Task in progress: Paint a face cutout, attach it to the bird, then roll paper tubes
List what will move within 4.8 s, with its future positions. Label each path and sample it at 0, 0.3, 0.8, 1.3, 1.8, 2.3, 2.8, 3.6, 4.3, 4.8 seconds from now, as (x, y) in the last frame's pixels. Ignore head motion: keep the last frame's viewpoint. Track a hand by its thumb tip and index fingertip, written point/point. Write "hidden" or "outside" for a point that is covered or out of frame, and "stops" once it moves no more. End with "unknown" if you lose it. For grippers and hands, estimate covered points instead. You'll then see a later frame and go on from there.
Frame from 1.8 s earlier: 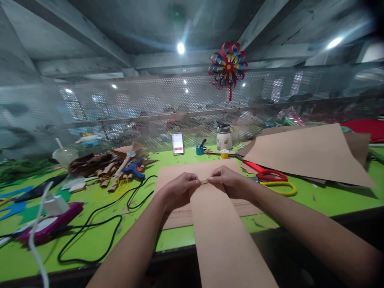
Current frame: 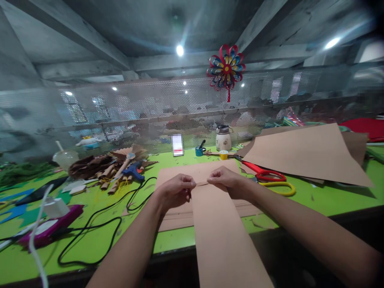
long tan paper strip: (219, 230) (218, 230) (216, 230) (214, 231) (213, 231) (215, 221) (204, 220) (216, 230) (215, 234) (215, 234)
left hand: (199, 186)/(193, 189) (199, 185)/(194, 189) (205, 185)/(199, 189) (202, 186)/(196, 188) (198, 188)/(198, 186) (196, 177)/(194, 179) (208, 182)/(212, 182) (207, 185)/(204, 187) (202, 188)/(203, 188) (199, 189)/(201, 190)
right hand: (208, 183)/(218, 185) (207, 182)/(217, 184) (206, 183)/(216, 187) (212, 183)/(220, 186) (214, 182)/(213, 184) (217, 164)/(210, 164) (209, 177)/(209, 180) (207, 184)/(209, 185) (211, 185)/(208, 187) (212, 186)/(211, 187)

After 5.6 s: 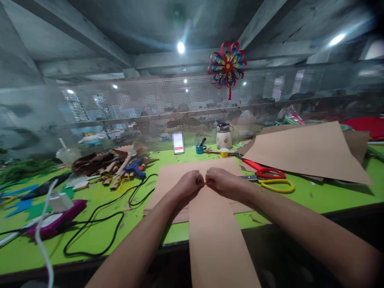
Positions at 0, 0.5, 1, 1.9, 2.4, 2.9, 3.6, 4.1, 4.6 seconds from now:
long tan paper strip: (215, 230) (214, 229) (216, 234) (219, 232) (225, 225) (218, 228) (218, 227) (223, 226) (225, 227)
left hand: (202, 183)/(203, 186) (195, 187)/(199, 187) (193, 187)/(197, 190) (191, 186)/(194, 189) (202, 177)/(192, 186) (205, 178)/(200, 184) (205, 179)/(203, 184) (204, 177)/(202, 182) (204, 178)/(200, 185)
right hand: (210, 183)/(209, 185) (216, 184)/(212, 185) (219, 184)/(219, 187) (217, 184)/(216, 186) (212, 177)/(212, 180) unknown

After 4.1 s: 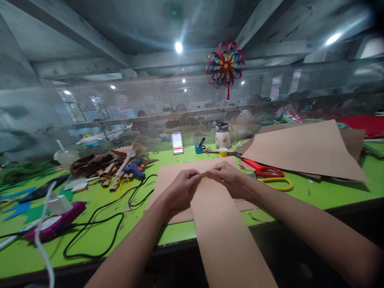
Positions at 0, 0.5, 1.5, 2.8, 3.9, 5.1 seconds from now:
long tan paper strip: (223, 225) (225, 226) (223, 228) (222, 229) (215, 229) (221, 226)
left hand: (204, 177)/(202, 182) (203, 178)/(199, 185) (208, 183)/(205, 189) (202, 185)/(197, 191) (205, 183)/(199, 190) (200, 182)/(193, 188)
right hand: (208, 173)/(216, 179) (206, 176)/(216, 182) (207, 182)/(218, 184) (214, 181)/(220, 184) (209, 183)/(215, 186) (213, 180)/(222, 182)

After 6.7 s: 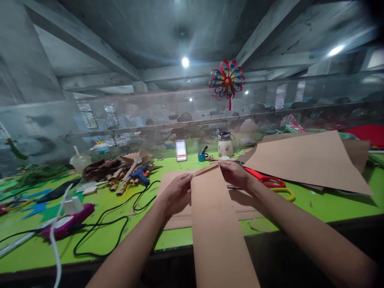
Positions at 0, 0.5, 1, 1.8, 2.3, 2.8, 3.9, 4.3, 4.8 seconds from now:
long tan paper strip: (216, 221) (203, 220) (213, 230) (210, 241) (214, 243) (214, 243) (214, 246) stops
left hand: (196, 176)/(196, 181) (209, 190)/(213, 194) (202, 178)/(205, 183) (200, 192)/(200, 192) (199, 193)/(200, 194) (197, 194)/(200, 196) (198, 195)/(198, 200) (198, 195)/(198, 201) (196, 196)/(194, 200)
right hand: (218, 167)/(214, 166) (212, 179)/(210, 181) (210, 190)/(218, 192) (212, 191)/(211, 192) (211, 191)/(210, 193) (210, 193)/(211, 194) (209, 194)/(211, 196) (212, 194)/(213, 197) (214, 195)/(215, 198)

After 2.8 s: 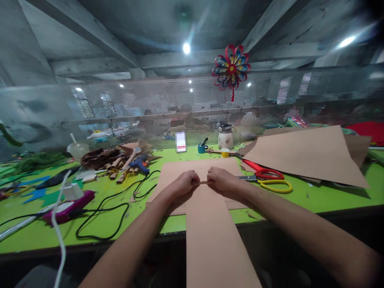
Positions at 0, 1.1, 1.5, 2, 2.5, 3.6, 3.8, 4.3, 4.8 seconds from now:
long tan paper strip: (212, 229) (211, 231) (212, 231) (212, 234) (217, 229) (226, 223) (221, 224) (225, 223) (221, 224)
left hand: (196, 183)/(199, 185) (198, 184)/(197, 189) (198, 185)/(197, 190) (196, 186)/(194, 189) (196, 183)/(199, 184) (208, 179)/(203, 186) (209, 180)/(203, 187) (205, 179)/(200, 189) (206, 182)/(199, 188)

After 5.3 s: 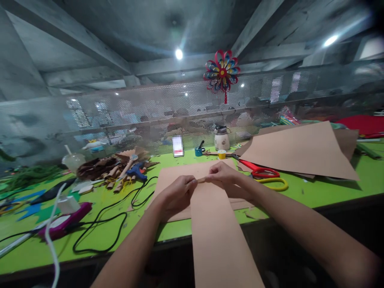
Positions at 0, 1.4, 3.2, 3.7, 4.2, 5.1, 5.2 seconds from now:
long tan paper strip: (216, 228) (214, 231) (222, 222) (218, 230) (212, 232) (214, 238) (215, 239)
left hand: (198, 183)/(192, 190) (200, 187)/(194, 192) (207, 183)/(211, 185) (205, 185)/(204, 189) (198, 185)/(199, 189) stops
right hand: (206, 180)/(214, 181) (213, 184)/(209, 185) (210, 170)/(212, 172) (204, 184)/(207, 185) (210, 185)/(211, 189) stops

